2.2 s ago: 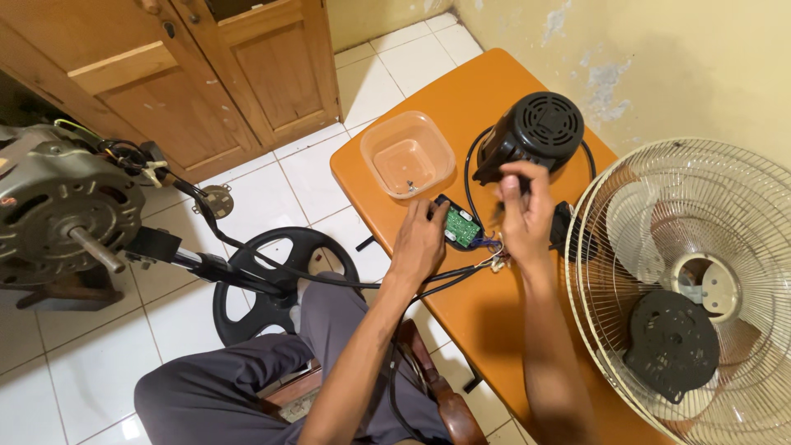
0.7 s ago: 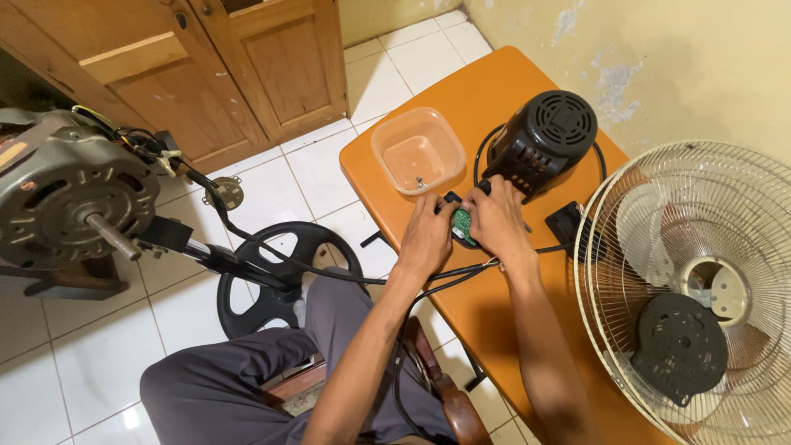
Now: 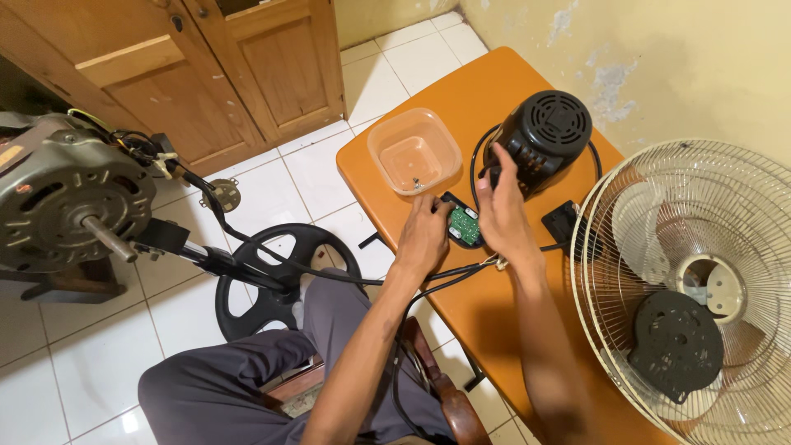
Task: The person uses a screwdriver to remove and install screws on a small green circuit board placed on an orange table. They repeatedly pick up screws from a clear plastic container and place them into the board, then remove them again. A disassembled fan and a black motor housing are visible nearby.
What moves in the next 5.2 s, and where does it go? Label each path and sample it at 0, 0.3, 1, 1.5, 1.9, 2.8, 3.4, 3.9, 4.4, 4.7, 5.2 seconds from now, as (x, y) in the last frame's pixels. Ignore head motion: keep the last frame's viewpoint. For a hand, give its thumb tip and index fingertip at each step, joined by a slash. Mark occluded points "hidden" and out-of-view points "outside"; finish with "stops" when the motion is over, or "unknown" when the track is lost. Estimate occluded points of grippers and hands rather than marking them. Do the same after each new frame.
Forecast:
black-handled screwdriver: (493, 174) (488, 185) (485, 184) (480, 183) (482, 184) (486, 184) (476, 186) (472, 182) (478, 180) stops
left hand: (445, 221)/(451, 205) (445, 222)/(452, 206) (444, 222)/(453, 204) (447, 221)/(453, 205) (446, 221)/(455, 205) (449, 220)/(455, 204) (449, 217)/(452, 201) (449, 217)/(452, 202) (450, 219)/(452, 204) (480, 246)/(450, 205) (475, 237)/(448, 200)
right hand: (483, 177)/(494, 148) (488, 175)/(492, 162) (482, 176)/(485, 165) (479, 179)/(477, 166) (481, 178)/(480, 166) (486, 178)/(485, 168) (476, 192)/(468, 163) (469, 191)/(466, 158) (473, 184)/(473, 155) (470, 191)/(470, 160) (474, 189)/(481, 164)

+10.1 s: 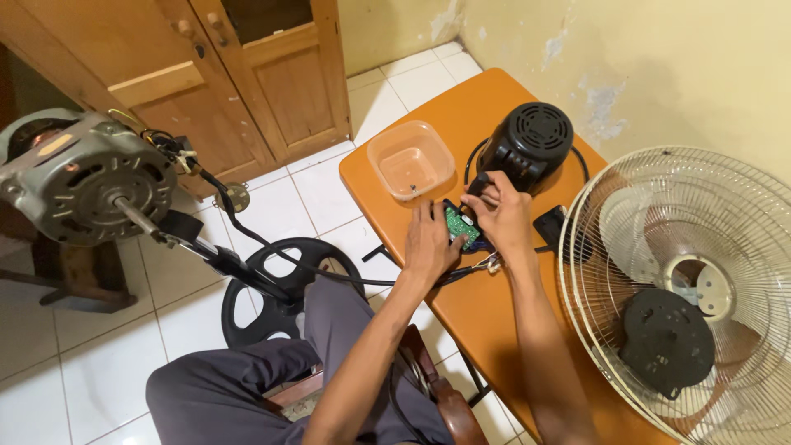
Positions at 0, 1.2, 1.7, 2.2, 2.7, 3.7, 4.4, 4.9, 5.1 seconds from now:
black-handled screwdriver: (477, 187) (498, 194) (467, 203) (450, 207) (487, 211) (504, 221) (478, 181) (472, 176) (472, 176)
green circuit board in black casing: (460, 225) (423, 190) (413, 146) (450, 168) (433, 159) (453, 227) (441, 211) stops
left hand: (466, 238)/(440, 205) (432, 201)/(420, 189) (419, 157)/(410, 141) (435, 178)/(453, 152) (443, 173)/(418, 129) (437, 228)/(427, 217) (394, 162)/(399, 156) (407, 172)/(407, 177) (412, 172)/(409, 170)
right hand: (466, 196)/(478, 179) (482, 195)/(482, 187) (436, 206)/(444, 200) (435, 206)/(440, 190) (466, 218)/(469, 210) (486, 227)/(505, 226) (462, 183)/(471, 175) (454, 177)/(462, 170) (456, 177)/(464, 170)

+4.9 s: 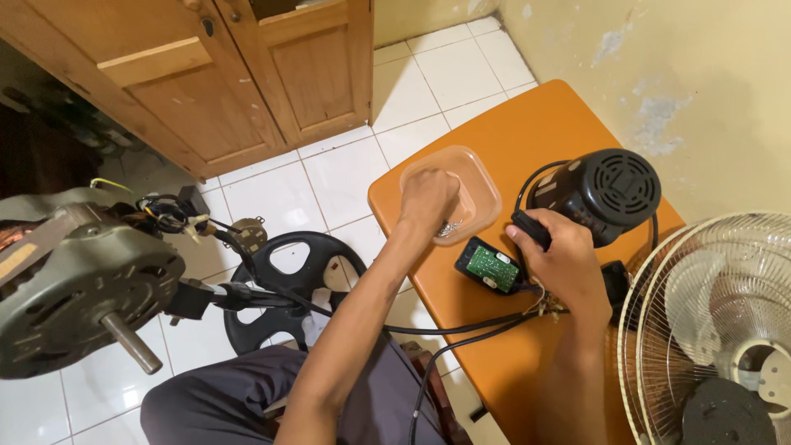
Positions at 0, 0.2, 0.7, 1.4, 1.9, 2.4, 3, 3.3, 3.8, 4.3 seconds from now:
black-handled screwdriver: (531, 229) (533, 229) (537, 265) (540, 259) (529, 267) (530, 263) stops
green circuit board in black casing: (489, 266) (489, 266) (503, 272) (507, 263) (506, 265) (507, 266) stops
left hand: (441, 191)/(441, 196) (450, 196)/(447, 193) (495, 253)/(504, 247) (486, 260)/(498, 251) (486, 259)/(497, 251) (493, 257)/(498, 254) (505, 259)/(516, 250) (511, 257)/(525, 242) (508, 256)/(517, 238) (505, 262)/(521, 246)
right hand: (510, 227)/(520, 218) (513, 229)/(522, 218) (521, 269)/(529, 263) (508, 270)/(532, 265) (499, 299)/(521, 263) (502, 291)/(519, 256) (499, 291)/(519, 260) (498, 289)/(517, 259) (496, 288)/(523, 255) (497, 289)/(528, 248)

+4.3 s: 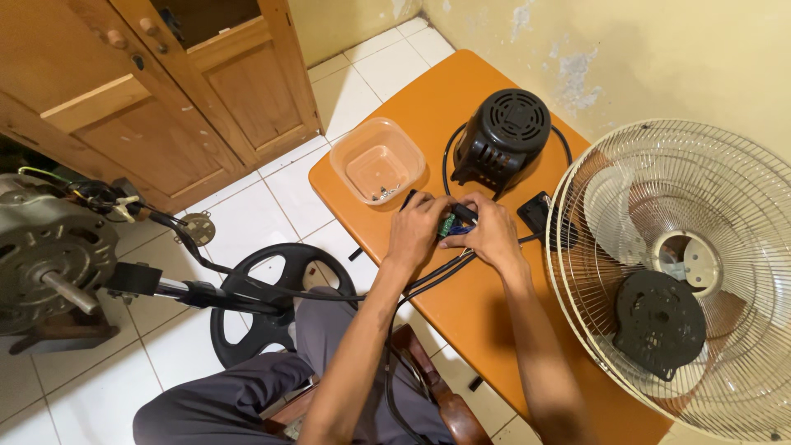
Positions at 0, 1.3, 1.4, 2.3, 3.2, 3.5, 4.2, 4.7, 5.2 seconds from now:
black-handled screwdriver: (465, 213) (466, 212) (465, 212) (477, 185) (475, 184) (476, 183) (464, 184) stops
green circuit board in black casing: (445, 221) (435, 215) stops
left hand: (442, 220)/(451, 202) (437, 226)/(436, 219) (438, 229)/(434, 225) (441, 230)/(440, 221) stops
right hand: (440, 246)/(461, 204) (441, 244)/(465, 207) (442, 245)/(463, 208) (476, 178)/(483, 168) (473, 179)/(479, 168) (474, 178)/(481, 168) (465, 194)/(465, 153) (454, 197)/(460, 162) (457, 190)/(461, 158)

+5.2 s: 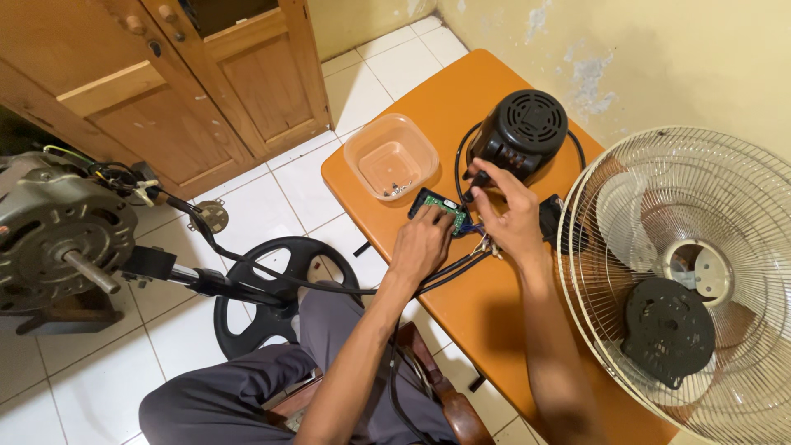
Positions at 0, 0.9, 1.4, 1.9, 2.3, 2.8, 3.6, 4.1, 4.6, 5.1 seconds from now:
black-handled screwdriver: (476, 185) (479, 184) (474, 188) (473, 187) (477, 186) (478, 187) (469, 187) (341, 170) (349, 166) (353, 167)
clear plastic container: (391, 157) (391, 157) (391, 157) (391, 157) (391, 157) (391, 157) (391, 157) (391, 157) (397, 152) (401, 145)
left hand: (452, 228)/(452, 218) (447, 229)/(453, 216) (445, 231)/(452, 217) (444, 230)/(453, 217) (445, 230)/(453, 218) (446, 230)/(454, 217) (445, 218)/(440, 191) (355, 168)/(349, 173) (363, 167)/(353, 170) (362, 170)/(357, 151)
right hand: (471, 190)/(477, 158) (466, 188)/(483, 172) (457, 194)/(473, 171) (462, 196)/(468, 172) (464, 194)/(469, 178) (465, 193)/(475, 182) (470, 198)/(471, 178) (444, 178)/(450, 165) (435, 179)/(445, 147) (438, 175)/(453, 143)

